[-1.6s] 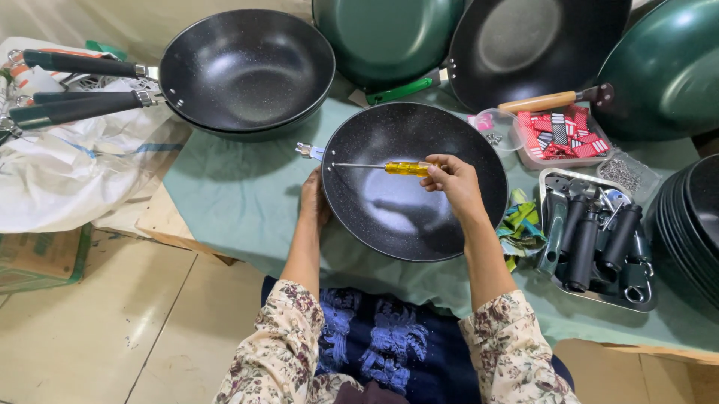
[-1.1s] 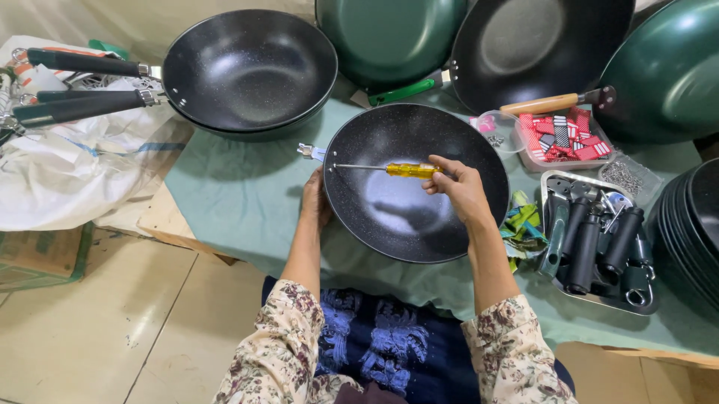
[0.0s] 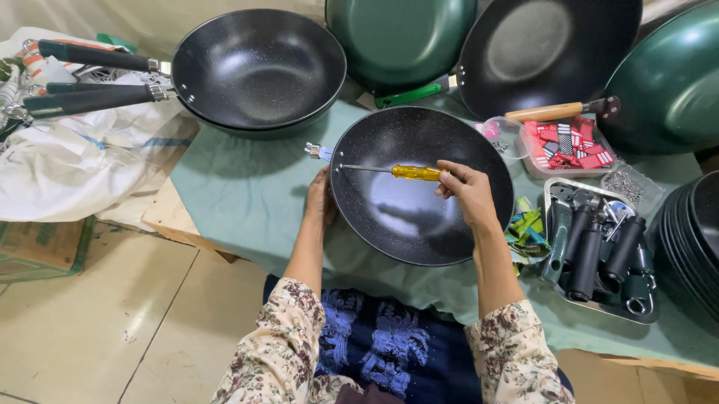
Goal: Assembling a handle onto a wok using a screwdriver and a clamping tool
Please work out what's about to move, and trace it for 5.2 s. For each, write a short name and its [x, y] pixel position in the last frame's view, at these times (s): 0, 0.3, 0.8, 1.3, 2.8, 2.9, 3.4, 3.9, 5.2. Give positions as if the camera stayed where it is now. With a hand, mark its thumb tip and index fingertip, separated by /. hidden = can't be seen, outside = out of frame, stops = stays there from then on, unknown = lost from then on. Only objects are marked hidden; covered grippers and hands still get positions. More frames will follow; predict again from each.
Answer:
right hand: [442, 175]/[442, 162] [444, 169]/[437, 162] [448, 162]/[443, 154] [446, 161]/[440, 153] [440, 171]/[441, 157] stops

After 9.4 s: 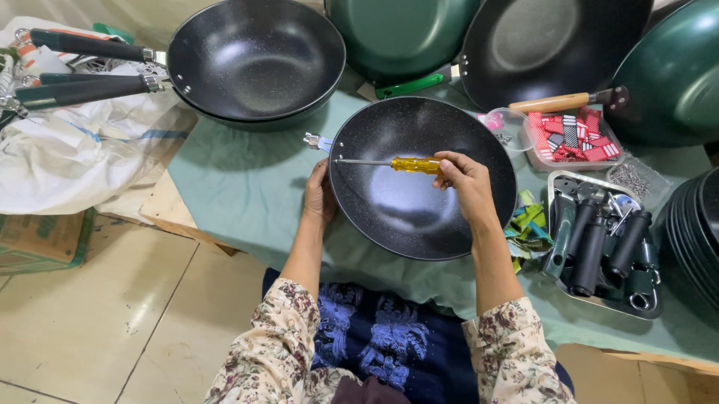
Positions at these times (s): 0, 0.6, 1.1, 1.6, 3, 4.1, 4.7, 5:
yellow-handled screwdriver: [400, 164] [402, 168] [408, 166] [408, 171] [412, 166] [641, 258] [578, 252] [557, 242]
left hand: [328, 162]/[334, 160] [330, 162]/[335, 160] [341, 162]/[343, 155] [341, 163]/[342, 156] [341, 162]/[340, 156] [528, 262]/[543, 251] [521, 241]/[516, 239] [525, 263]/[515, 244]
right hand: [442, 162]/[437, 154] [442, 168]/[437, 163] [446, 171]/[442, 166] [445, 178]/[442, 173] [449, 165]/[443, 159] [607, 288]/[626, 284] [517, 270]/[533, 261] [512, 272]/[516, 266]

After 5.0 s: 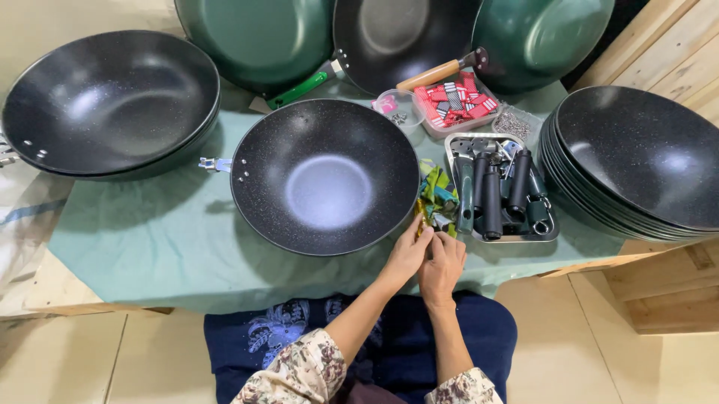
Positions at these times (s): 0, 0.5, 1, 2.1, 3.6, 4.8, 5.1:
black speckled wok with metal bracket: [326, 177] [326, 177] [324, 190] [293, 160] [302, 150] stops
yellow-handled screwdriver: [420, 209] [414, 217] [405, 211] stops
black cylindrical wok handle: [492, 204] [492, 204] [492, 204] [492, 204] [492, 204] [491, 200] [479, 196]
left hand: [430, 228]/[421, 213] [383, 226]/[403, 230] [301, 255]/[315, 272] [255, 219]/[210, 194] [359, 199]/[370, 191] [402, 186]/[405, 167] [403, 187]/[404, 169]
right hand: [426, 240]/[428, 233] [422, 238]/[425, 229] [423, 206]/[407, 191] [339, 223]/[336, 215] [377, 206]/[368, 199] [521, 213]/[531, 201] [510, 202]/[510, 189]

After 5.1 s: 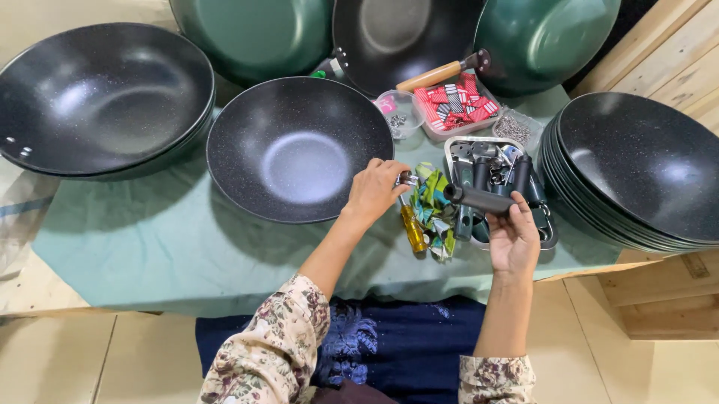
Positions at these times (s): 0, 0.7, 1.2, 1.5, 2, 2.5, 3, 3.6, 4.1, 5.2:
black cylindrical wok handle: [483, 201] [462, 190] [463, 190] [458, 188] [455, 165] [447, 166] stops
black cylindrical wok handle: [521, 177] [521, 177] [521, 177] [521, 177] [521, 177] [521, 177] [521, 177] [518, 180] [513, 186] [493, 206]
dark green-handled metal tool: hidden hidden hidden hidden hidden hidden hidden hidden [527, 192] [507, 190]
left hand: [406, 190]/[407, 171] [407, 190]/[406, 171] [407, 189]/[406, 171] [406, 189]/[407, 170] [401, 177]/[402, 159] [401, 177]/[402, 156] [424, 182]/[432, 154] stops
right hand: [515, 208]/[515, 195] [495, 196]/[504, 183] [497, 197]/[510, 186] [489, 193]/[501, 182] [480, 164]/[494, 150] [467, 173]/[482, 155] [468, 174]/[477, 153] [483, 204]/[505, 197] [493, 208]/[501, 193] [511, 217]/[523, 200]

